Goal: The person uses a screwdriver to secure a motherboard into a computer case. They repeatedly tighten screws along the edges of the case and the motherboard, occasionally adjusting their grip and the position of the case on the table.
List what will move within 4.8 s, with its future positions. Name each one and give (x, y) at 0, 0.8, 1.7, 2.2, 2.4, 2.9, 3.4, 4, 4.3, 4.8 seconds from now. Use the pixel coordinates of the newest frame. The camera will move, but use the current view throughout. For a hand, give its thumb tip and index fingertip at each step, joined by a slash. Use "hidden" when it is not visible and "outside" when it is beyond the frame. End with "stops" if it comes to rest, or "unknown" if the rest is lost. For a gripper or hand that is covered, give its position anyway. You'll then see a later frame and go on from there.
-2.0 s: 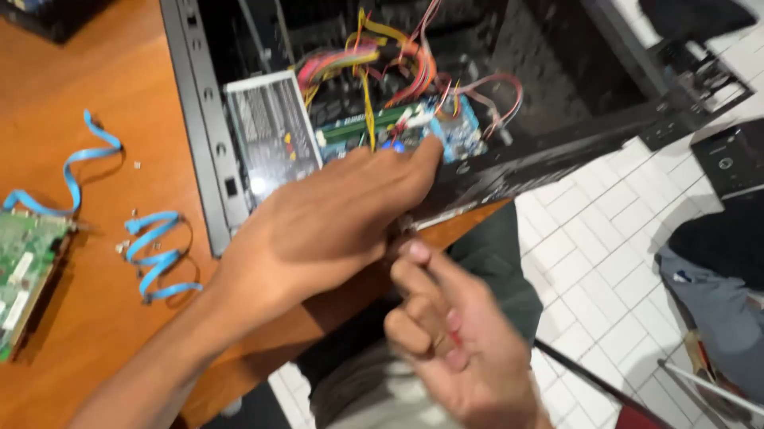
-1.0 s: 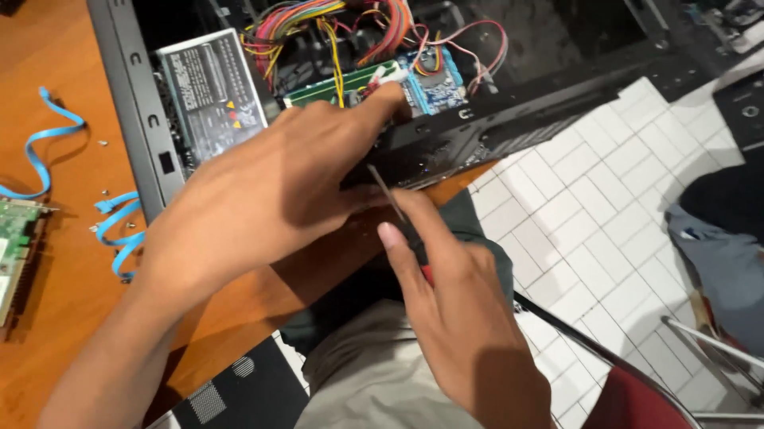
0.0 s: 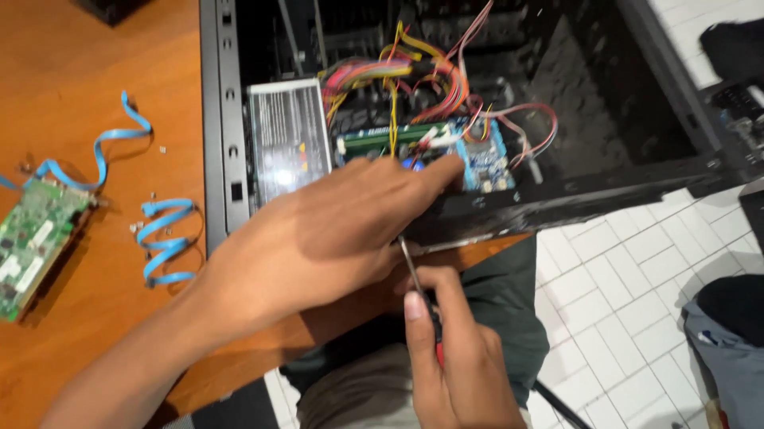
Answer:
screwdriver with red and black handle: (430, 310) (442, 320) (445, 308) (432, 316) (427, 313) (427, 312) (442, 328) (416, 330) (414, 324) (420, 327)
left hand: (381, 246)/(451, 178) (401, 253)/(450, 181) (404, 253)/(451, 184) (401, 259)/(452, 187) (398, 258)/(445, 175) (373, 252)/(419, 217) (412, 230)/(421, 222) (414, 237)/(436, 193) (377, 241)/(448, 169) (374, 250)/(459, 161)
right hand: (415, 301)/(401, 289) (425, 272)/(430, 301) (431, 275)/(435, 291) (414, 291)/(395, 272) (407, 298)/(392, 288) (416, 295)/(412, 272) (426, 281)/(427, 311) (407, 280)/(397, 327) (407, 268)/(402, 321) (407, 271)/(407, 319)

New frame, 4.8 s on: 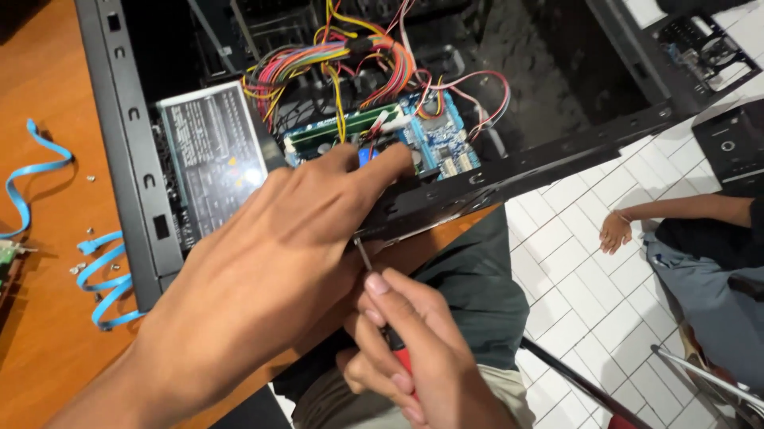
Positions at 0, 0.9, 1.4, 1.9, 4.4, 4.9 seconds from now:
screwdriver with red and black handle: (392, 334) (393, 328) (405, 321) (405, 302) hidden hidden
left hand: (330, 264)/(400, 157) (375, 238)/(417, 203) (339, 238)/(439, 175) (379, 254)/(432, 157) outside/(136, 394) (94, 354)/(88, 358)
right hand: (371, 277)/(377, 327) (374, 267)/(373, 318) (384, 255)/(383, 312) (389, 248)/(405, 291) (536, 281)/(564, 277) unknown

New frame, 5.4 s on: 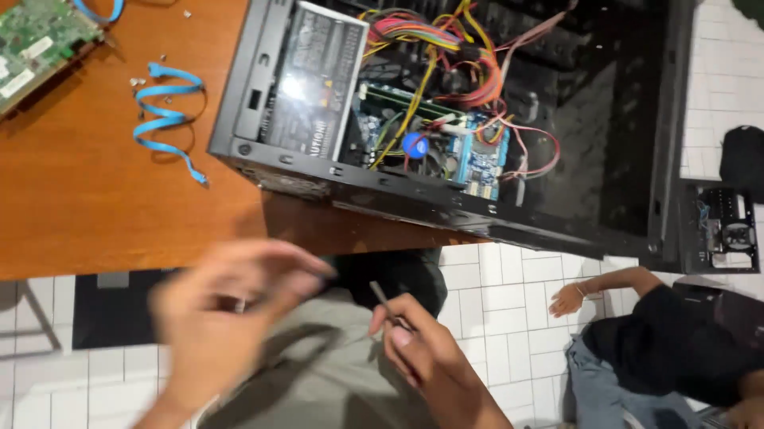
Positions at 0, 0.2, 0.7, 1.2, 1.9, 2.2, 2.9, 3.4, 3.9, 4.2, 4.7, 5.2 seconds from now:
screwdriver with red and black handle: (400, 324) (452, 325) (459, 346) (465, 352) (496, 344) (492, 334) (463, 299) (460, 297) (451, 298) (454, 298) (464, 294) (461, 295)
small metal screw: (331, 275) (409, 279) (426, 293) (435, 302) (486, 275) (491, 251) (471, 233) (470, 230) (473, 230) (477, 234) (476, 231) (474, 225)
left hand: (308, 274)/(293, 255) (407, 290)/(392, 250) (427, 305)/(420, 265) (437, 317)/(426, 266) (451, 320)/(439, 264) (447, 232)/(478, 163) (440, 216)/(457, 180) (439, 212)/(451, 180) (440, 212)/(452, 177) (445, 211)/(455, 176) (445, 211)/(458, 178) (436, 209)/(448, 187)
right hand: (394, 325)/(376, 332) (442, 320)/(419, 322) (450, 342)/(418, 331) (455, 348)/(425, 332) (499, 329)/(462, 335) (492, 318)/(472, 329) (463, 278)/(449, 287) (462, 274)/(447, 281) (456, 274)/(439, 276) (459, 272)/(444, 282) (464, 259)/(455, 272) (467, 240)/(449, 252)

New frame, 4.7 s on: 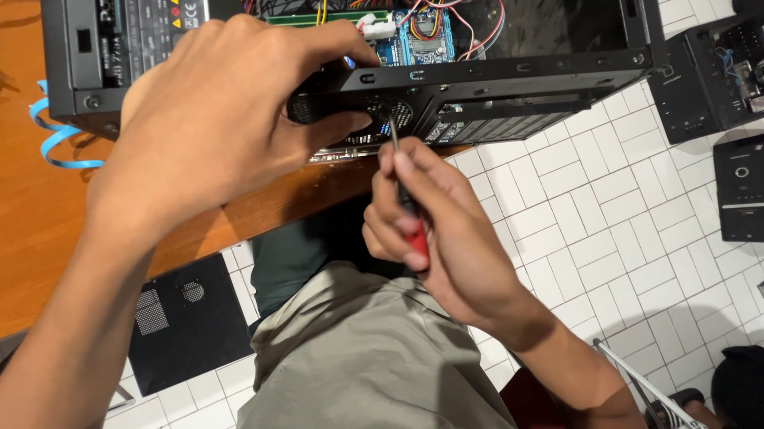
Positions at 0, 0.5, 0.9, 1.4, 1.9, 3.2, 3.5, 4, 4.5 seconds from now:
screwdriver with red and black handle: (406, 200) (405, 203) (408, 200) (395, 196) (405, 194) (398, 192) (402, 182) (391, 175) (423, 178)
left hand: (361, 117)/(362, 72) (348, 117)/(351, 85) (343, 102)/(329, 80) (348, 107)/(329, 78) (338, 107)/(340, 52) (369, 117)/(382, 56) (366, 106)/(366, 75) (363, 117)/(347, 88) (368, 99)/(356, 73)
right hand: (390, 159)/(387, 178) (389, 137)/(372, 157) (404, 121)/(384, 143) (375, 129)/(358, 165) (398, 116)/(402, 162) (385, 125)/(357, 134) (405, 126)/(396, 132) (379, 125)/(355, 163) (397, 128)/(379, 138)

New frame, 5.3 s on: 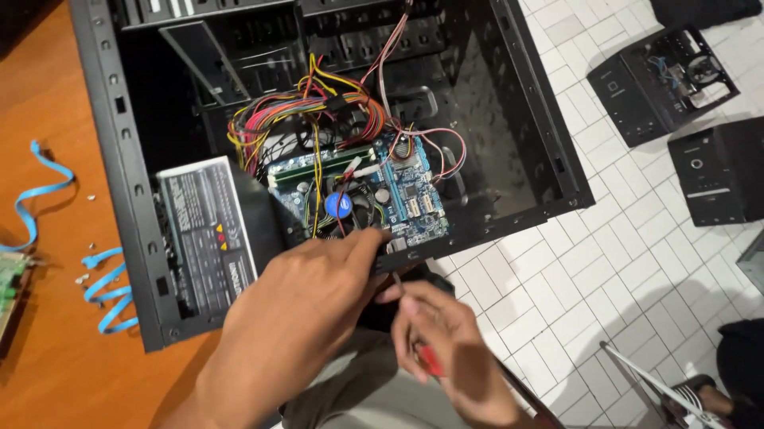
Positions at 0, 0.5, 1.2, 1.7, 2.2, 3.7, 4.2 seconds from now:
screwdriver with red and black handle: (417, 331) (436, 335) (426, 328) (424, 320) (432, 320) (418, 320) (426, 319)
left hand: (363, 286)/(367, 277) (360, 293)/(382, 253) (362, 292)/(378, 259) (358, 291)/(376, 254) (370, 288)/(368, 270) (362, 283)/(359, 281) (352, 285)/(357, 283)
right hand: (406, 302)/(383, 305) (418, 318)/(411, 346) (407, 311)/(403, 338) (407, 303)/(403, 331) (412, 299)/(407, 323) (397, 302)/(394, 330) (405, 300)/(402, 328)

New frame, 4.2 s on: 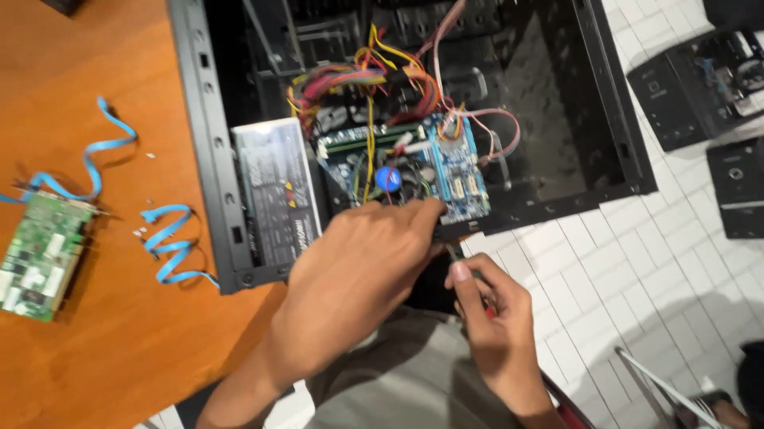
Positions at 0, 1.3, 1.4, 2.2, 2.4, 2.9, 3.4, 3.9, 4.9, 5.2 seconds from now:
screwdriver with red and black handle: (475, 288) (475, 270) (468, 286) (472, 290) (472, 289) (471, 285) (471, 297) (483, 297) (475, 312) (480, 303)
left hand: (411, 247)/(418, 244) (426, 244)/(420, 226) (437, 249)/(423, 233) (448, 263)/(425, 227) (452, 257)/(419, 233) (442, 260)/(428, 230) (439, 256)/(431, 229) (438, 259)/(426, 239) (439, 254)/(418, 232) (438, 253)/(428, 222)
right hand: (456, 269)/(450, 296) (458, 259)/(456, 286) (452, 268)/(445, 291) (466, 281)/(443, 293) (465, 282)/(442, 293) (464, 273)/(435, 281) (457, 268)/(441, 273) (469, 273)/(451, 274) (462, 273)/(445, 290) (471, 261)/(473, 291)

